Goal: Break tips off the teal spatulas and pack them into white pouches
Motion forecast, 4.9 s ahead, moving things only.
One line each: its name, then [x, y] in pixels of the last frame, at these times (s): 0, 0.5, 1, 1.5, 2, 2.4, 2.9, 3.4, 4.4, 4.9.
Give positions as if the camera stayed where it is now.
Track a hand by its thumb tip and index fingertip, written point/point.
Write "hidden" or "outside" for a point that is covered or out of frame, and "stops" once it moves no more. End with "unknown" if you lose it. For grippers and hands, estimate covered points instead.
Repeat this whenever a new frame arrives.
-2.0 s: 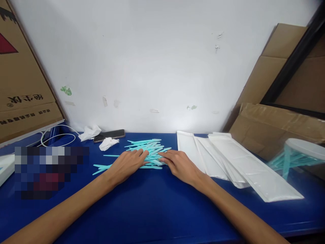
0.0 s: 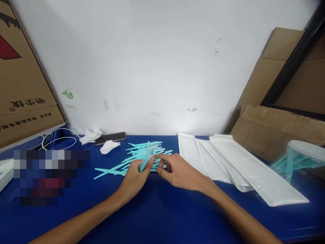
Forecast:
bunch of teal spatulas: [146, 159] [150, 158] [150, 163] [141, 157] [147, 160] [146, 168] [150, 178] [150, 175] [143, 175] [149, 192]
clear plastic tip: hidden hidden hidden [166, 172] [173, 180] [173, 180] [173, 180] [173, 180] hidden hidden
left hand: [155, 159]/[147, 175] [158, 163]/[157, 173] [159, 166]/[160, 177] [151, 156]/[154, 169] [155, 163]/[155, 176] [152, 163]/[159, 178] [160, 172]/[164, 197] [160, 172]/[157, 195] [154, 171]/[154, 188] [160, 179]/[156, 214]
right hand: [157, 170]/[151, 164] [158, 154]/[156, 152] [157, 156]/[157, 156] [168, 167]/[167, 170] [172, 153]/[170, 158] [170, 161]/[166, 158] [158, 163]/[158, 162] [160, 160]/[164, 165] [175, 171]/[174, 179] [161, 170]/[159, 172]

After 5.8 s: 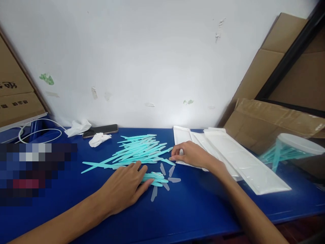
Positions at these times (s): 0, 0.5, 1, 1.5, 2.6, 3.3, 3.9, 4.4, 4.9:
bunch of teal spatulas: [150, 178] [138, 182] stops
bunch of teal spatulas: hidden hidden [141, 153] [141, 153] [144, 145] [137, 130] [109, 106] [101, 109] [114, 127]
teal spatula: hidden hidden hidden hidden hidden hidden hidden [111, 150] [96, 158]
teal spatula: [101, 165] [101, 165] [112, 167] hidden hidden hidden hidden hidden hidden
left hand: [152, 178]/[146, 177] [146, 168]/[142, 170] [109, 166]/[108, 164] [131, 153]/[128, 155] [142, 152]/[143, 153] [137, 140]/[134, 140] [121, 122]/[116, 119] [112, 115]/[108, 120] unknown
right hand: [170, 158]/[173, 159] [167, 162]/[169, 160] [163, 155]/[160, 154] [161, 154]/[161, 147] [165, 143]/[161, 147] [165, 132]/[160, 123] [134, 104]/[128, 104] [98, 166]/[105, 166] [130, 149]/[134, 147]

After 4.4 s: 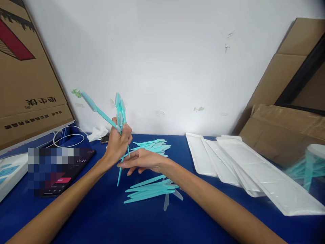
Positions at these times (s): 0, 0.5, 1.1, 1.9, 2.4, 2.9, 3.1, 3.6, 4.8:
bunch of teal spatulas: [120, 119] [131, 134] [144, 152] [138, 152] [141, 152] [146, 145] [149, 150] [151, 152] [151, 148]
teal spatula: hidden [144, 162] [148, 169] stops
teal spatula: [127, 155] [116, 162] stops
right hand: [117, 170]/[122, 170] [143, 155]/[147, 153] [156, 111]/[149, 120] [142, 127]/[134, 138] [131, 138]/[130, 146] [142, 138]/[146, 142] [154, 141]/[153, 148] [162, 145]/[160, 155] [170, 154]/[171, 159]

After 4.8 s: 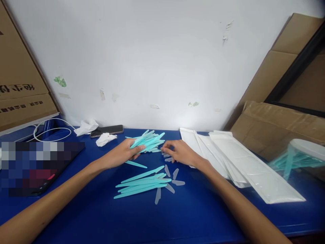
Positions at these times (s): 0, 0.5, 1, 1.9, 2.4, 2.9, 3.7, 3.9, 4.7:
bunch of teal spatulas: [143, 143] [147, 151] [148, 153] [133, 133] [140, 139] [139, 138] [146, 148] [146, 147] [146, 155]
left hand: [145, 149]/[136, 157] [153, 160]/[144, 166] [156, 161]/[144, 165] [140, 132]/[139, 140] [146, 139]/[143, 144] [145, 138]/[144, 136] [153, 152]/[150, 156] [152, 150]/[146, 157] [151, 160]/[139, 159]
right hand: [163, 149]/[164, 154] [156, 152]/[152, 141] [158, 150]/[156, 147] [178, 129]/[178, 131] [157, 143]/[156, 144] [169, 142]/[171, 145] [162, 141]/[160, 144] [169, 135]/[167, 138] [160, 150]/[160, 156]

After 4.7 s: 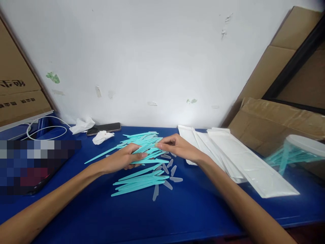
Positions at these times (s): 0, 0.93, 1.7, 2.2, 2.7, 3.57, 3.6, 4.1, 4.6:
bunch of teal spatulas: [144, 152] [141, 150] [143, 154] [145, 157] [144, 160] [148, 158] [148, 158] [148, 159] [143, 155]
left hand: [148, 158]/[136, 157] [149, 150]/[145, 153] unknown
right hand: [157, 147]/[157, 154] [166, 145]/[167, 147] [153, 154]/[151, 153] [154, 148]/[152, 148] [152, 155]/[148, 149] [157, 149]/[156, 148] [157, 149]/[157, 148] [157, 152]/[160, 152] [166, 134]/[168, 139]

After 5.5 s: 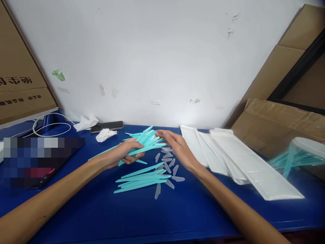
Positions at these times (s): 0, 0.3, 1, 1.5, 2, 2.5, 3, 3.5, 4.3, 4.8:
bunch of teal spatulas: [142, 144] [143, 144] [120, 119] [122, 114] [134, 143] [142, 158] [140, 161] stops
teal spatula: [140, 161] [140, 161] [140, 161] [120, 162] [171, 126] [157, 140] [159, 138] [155, 140] [164, 129] [164, 129]
teal spatula: [104, 152] [104, 152] [104, 152] [104, 152] [104, 152] [104, 152] [104, 152] [117, 147] hidden hidden
left hand: [147, 146]/[140, 152] [152, 149]/[144, 158] [132, 121]/[124, 131] [128, 117]/[125, 130] [145, 148]/[138, 150] [146, 162]/[138, 157] [144, 147]/[137, 149] [111, 150]/[111, 151] [142, 146]/[141, 139] [138, 145]/[137, 143]
right hand: [167, 130]/[157, 130] [157, 140]/[154, 128] [141, 159]/[137, 157] [134, 156]/[132, 157] [174, 130]/[173, 133] [158, 144]/[160, 149] [161, 143]/[161, 147] [162, 143]/[164, 150] [169, 133]/[168, 138] [170, 132]/[169, 136]

